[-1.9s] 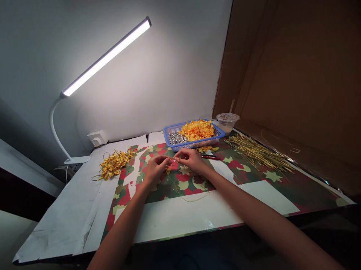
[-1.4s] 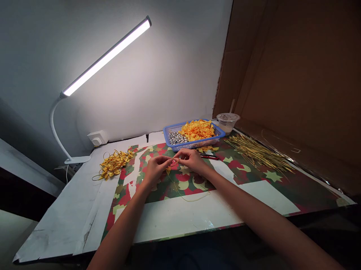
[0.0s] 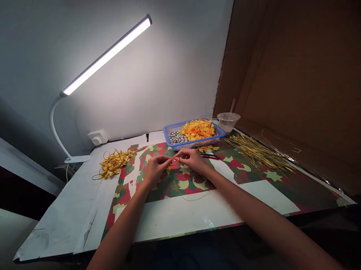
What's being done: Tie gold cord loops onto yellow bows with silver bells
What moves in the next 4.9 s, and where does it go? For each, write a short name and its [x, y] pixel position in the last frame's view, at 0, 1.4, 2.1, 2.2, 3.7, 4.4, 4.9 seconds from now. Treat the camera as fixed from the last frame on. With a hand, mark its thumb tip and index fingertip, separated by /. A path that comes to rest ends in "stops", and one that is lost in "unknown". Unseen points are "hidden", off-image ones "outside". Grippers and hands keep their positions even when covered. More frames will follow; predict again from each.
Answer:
thin gold cord: [182, 196] [179, 193] [173, 183] [173, 183] [173, 183] stops
left hand: [174, 159]/[174, 161] [167, 169]/[165, 171] [168, 172]/[165, 176] [168, 172]/[166, 176] [170, 176]/[164, 175] [169, 174]/[165, 172] [168, 173]/[162, 173]
right hand: [174, 158]/[174, 161] [171, 158]/[173, 160] [167, 169]/[171, 172] [168, 170]/[171, 173] [165, 172]/[172, 175] [166, 172]/[172, 175] [168, 169]/[171, 173]

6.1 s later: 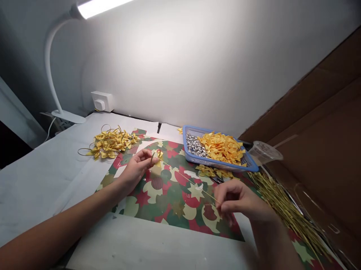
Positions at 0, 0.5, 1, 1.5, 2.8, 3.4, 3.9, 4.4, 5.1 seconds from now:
yellow ribbon bow with silver bell: [159, 160] [158, 157] [172, 173] [177, 179] [178, 181] stops
thin gold cord: [186, 178] [193, 176] [181, 178] [176, 187] [175, 188] [175, 189] [175, 189] [175, 190] [168, 194]
left hand: [161, 160]/[151, 158] [158, 159]/[155, 154] [171, 174]/[169, 168] [173, 180]/[173, 172] [176, 182]/[175, 173] [176, 183]/[176, 174] [176, 183]/[176, 174] [176, 183]/[176, 175] [174, 185]/[174, 177]
right hand: [219, 207]/[219, 208] [297, 206]/[296, 204] [204, 171]/[206, 168] [188, 184]/[191, 185] [187, 185]/[190, 186] [185, 186]/[188, 185] [186, 186]/[188, 186] [185, 185]/[187, 185] [188, 187]/[183, 186]

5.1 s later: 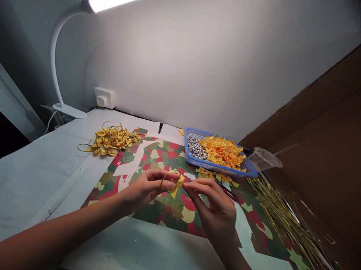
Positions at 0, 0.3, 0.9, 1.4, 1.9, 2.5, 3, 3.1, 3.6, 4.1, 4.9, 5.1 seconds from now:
yellow ribbon bow with silver bell: [178, 184] [178, 186] [178, 188] [177, 187] [176, 187] [173, 185] [176, 189] [175, 191] [162, 178] [163, 176] [171, 184] [170, 183]
thin gold cord: [169, 195] [170, 197] [171, 198] [171, 200] [168, 192] [173, 204] [173, 209] [173, 210] [186, 184] [231, 191] [179, 210] [174, 209]
left hand: [176, 186]/[175, 178] [178, 187]/[178, 180] [177, 190]/[178, 184] [178, 188]/[176, 179] [178, 190]/[162, 182] [173, 187]/[160, 186] [175, 192]/[161, 189] [175, 194]/[161, 189] [162, 181]/[152, 177] [162, 180]/[153, 177] [169, 186]/[159, 187] [168, 185]/[158, 186]
right hand: [189, 189]/[184, 188] [190, 189]/[184, 189] [188, 191]/[183, 193] [184, 191]/[181, 191] [184, 192]/[181, 193] [189, 193]/[177, 189] [179, 191]/[175, 195] [179, 193]/[175, 198] [237, 182]/[232, 190] [322, 193]/[266, 201] [180, 189]/[179, 194] [176, 193]/[172, 194]

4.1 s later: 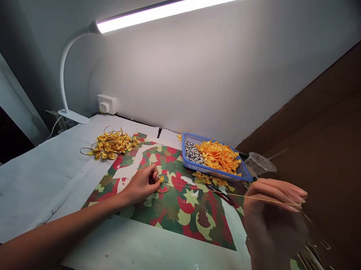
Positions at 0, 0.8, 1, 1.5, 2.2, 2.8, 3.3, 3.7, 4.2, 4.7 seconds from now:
yellow ribbon bow with silver bell: [161, 179] [168, 186] [168, 186] [168, 180] [160, 167] [160, 166] [171, 176] [174, 183] stops
thin gold cord: [223, 193] [175, 211] [170, 210] [168, 197] [162, 190] [180, 173] [174, 185] [169, 195] stops
left hand: [160, 183]/[152, 179] [166, 188]/[157, 189] [166, 187]/[156, 188] [167, 180]/[154, 181] [162, 167]/[146, 166] [162, 167]/[145, 165] [171, 177]/[160, 176] [174, 184]/[167, 182] stops
right hand: [300, 194]/[254, 202] [176, 191]/[175, 196] [173, 195]/[169, 196] [167, 202]/[164, 198] [176, 200]/[177, 207] [206, 174]/[202, 175] [197, 183]/[199, 185] [183, 192]/[183, 194] [184, 192]/[184, 194] [183, 191]/[181, 192]

